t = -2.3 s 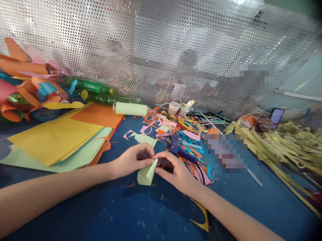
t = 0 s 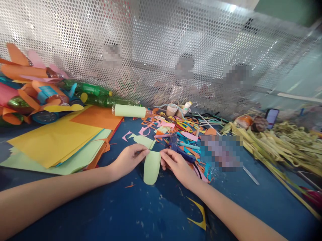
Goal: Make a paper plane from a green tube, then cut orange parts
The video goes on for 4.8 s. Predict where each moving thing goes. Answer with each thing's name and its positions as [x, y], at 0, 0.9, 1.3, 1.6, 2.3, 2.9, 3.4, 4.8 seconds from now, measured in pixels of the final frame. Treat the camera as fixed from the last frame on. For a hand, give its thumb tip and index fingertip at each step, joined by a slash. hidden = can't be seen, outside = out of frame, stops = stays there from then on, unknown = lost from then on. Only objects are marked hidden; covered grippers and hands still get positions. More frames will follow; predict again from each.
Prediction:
bottle wrapped in light green paper: [130, 111] [130, 111] [130, 111] [131, 111] [133, 118] [129, 152] [130, 153] [135, 152]
light green paper wing: [151, 167] [156, 165] [156, 168] [156, 168] [156, 168] [156, 168] [156, 168] [147, 176]
left hand: [149, 150]/[147, 159] [144, 143]/[145, 153] [141, 131]/[144, 129] [126, 118]/[127, 104] [121, 129]/[129, 119] [130, 164]/[144, 135] [132, 165]/[143, 139] [141, 163]/[148, 137]
right hand: [162, 153]/[160, 160] [166, 152]/[163, 151] [165, 153]/[162, 152] [165, 154]/[161, 154] [169, 151]/[172, 142] [167, 153]/[164, 147] [168, 150]/[165, 145] [162, 162]/[157, 162]

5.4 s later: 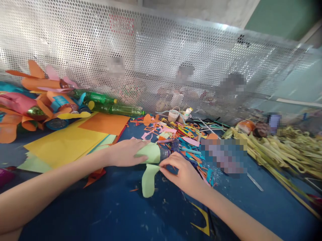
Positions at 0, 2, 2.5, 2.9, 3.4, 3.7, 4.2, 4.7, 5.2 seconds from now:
bottle wrapped in light green paper: [140, 154] [135, 147] stops
light green paper wing: [149, 180] [156, 168] stops
dark blue hot glue gun: [176, 147] [174, 152] [171, 154] [165, 160] [171, 155] [165, 159] [171, 154] [170, 155] [192, 139]
left hand: [149, 158]/[152, 142] [147, 144]/[144, 129] stops
right hand: [163, 169]/[160, 170] [170, 160]/[170, 167] [166, 161]/[167, 168] [161, 170]/[162, 173] [165, 162]/[166, 170] [161, 169]/[163, 175] [165, 161]/[167, 167] [164, 163]/[167, 169] [186, 145]/[189, 140]

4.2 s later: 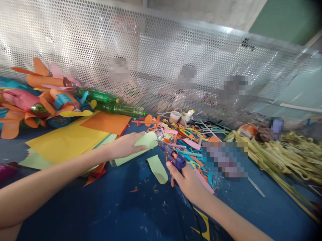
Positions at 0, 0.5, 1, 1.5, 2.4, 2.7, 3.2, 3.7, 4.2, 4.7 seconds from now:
bottle wrapped in light green paper: [136, 148] [137, 148] [136, 148] [136, 149] [137, 151] [139, 155] [142, 159] [142, 159] [143, 159] [145, 159]
light green paper wing: [157, 169] [157, 169] [157, 169] [157, 169] [158, 172] [162, 177] [169, 176] stops
dark blue hot glue gun: [173, 155] [172, 157] [195, 141] [187, 154] stops
left hand: [149, 147]/[146, 132] [149, 147]/[146, 132] [148, 147]/[146, 132] [147, 148]/[146, 133] [149, 151]/[149, 134] [151, 156]/[150, 139] [153, 162]/[153, 142] [153, 163]/[154, 142] [154, 165]/[154, 143] [155, 168]/[155, 144]
right hand: [167, 162]/[169, 169] [165, 164]/[168, 171] [188, 147]/[191, 142] [189, 161]/[189, 150] [164, 162]/[162, 161] [164, 166]/[162, 162] [163, 163]/[158, 164] [163, 162]/[158, 164] [163, 161]/[161, 168] [164, 161]/[161, 167]

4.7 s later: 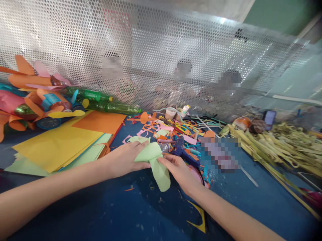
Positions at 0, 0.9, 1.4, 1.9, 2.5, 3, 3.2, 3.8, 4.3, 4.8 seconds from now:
bottle wrapped in light green paper: [139, 157] [139, 158] [134, 163] [131, 172] [151, 151] [150, 149] [153, 144] [146, 126] stops
light green paper wing: [161, 174] [162, 175] [164, 168] [163, 158] [150, 123] [135, 133] [136, 128] [127, 118] [127, 121] [125, 119]
dark blue hot glue gun: [183, 151] [183, 151] [183, 151] [183, 151] [183, 151] [182, 150] [181, 149] [180, 149] [181, 147] [176, 144]
left hand: [150, 165]/[149, 141] [151, 164]/[150, 143] [145, 160]/[145, 137] [143, 138]/[149, 143] [130, 123]/[139, 126] [126, 158]/[143, 140] [131, 150]/[143, 134] [132, 133]/[134, 124] [133, 134]/[135, 126] [134, 136]/[135, 124]
right hand: [158, 158]/[156, 165] [158, 157]/[159, 168] [160, 157]/[158, 160] [178, 145]/[162, 144] [161, 166]/[162, 145] [166, 150]/[172, 134] [182, 138]/[184, 130] [182, 155]/[183, 143] [186, 154]/[185, 150] [168, 149]/[171, 157]

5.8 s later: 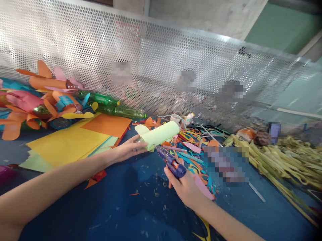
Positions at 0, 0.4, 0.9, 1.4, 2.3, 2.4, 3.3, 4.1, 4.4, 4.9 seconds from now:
bottle wrapped in light green paper: [160, 134] [161, 135] [161, 135] [161, 135] [159, 135] [158, 132] [147, 125] [157, 133] [158, 134] [159, 135]
light green paper wing: [142, 130] [142, 131] [143, 132] [142, 131] [142, 133] [141, 131] [129, 124] [140, 129] stops
light green paper wing: [150, 148] [150, 148] [150, 148] [150, 148] [150, 148] [150, 148] [144, 145] [156, 161] [154, 157] [156, 156]
left hand: [147, 144]/[149, 135] [147, 146]/[150, 136] [146, 145]/[149, 136] [146, 145]/[148, 135] [145, 143]/[147, 136] [144, 140]/[146, 133] [140, 135]/[139, 129] [145, 142]/[147, 134] [145, 143]/[148, 135] [146, 144]/[149, 135]

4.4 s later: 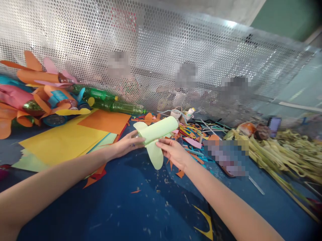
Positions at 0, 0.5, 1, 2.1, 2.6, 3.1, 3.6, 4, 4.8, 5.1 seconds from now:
left hand: [146, 139]/[148, 131] [146, 141]/[149, 131] [146, 141]/[149, 131] [148, 146]/[148, 131] [148, 146]/[147, 131] [145, 137]/[148, 132] stops
right hand: [157, 143]/[155, 141] [158, 142]/[157, 141] [157, 142]/[156, 142] [155, 144]/[156, 144] stops

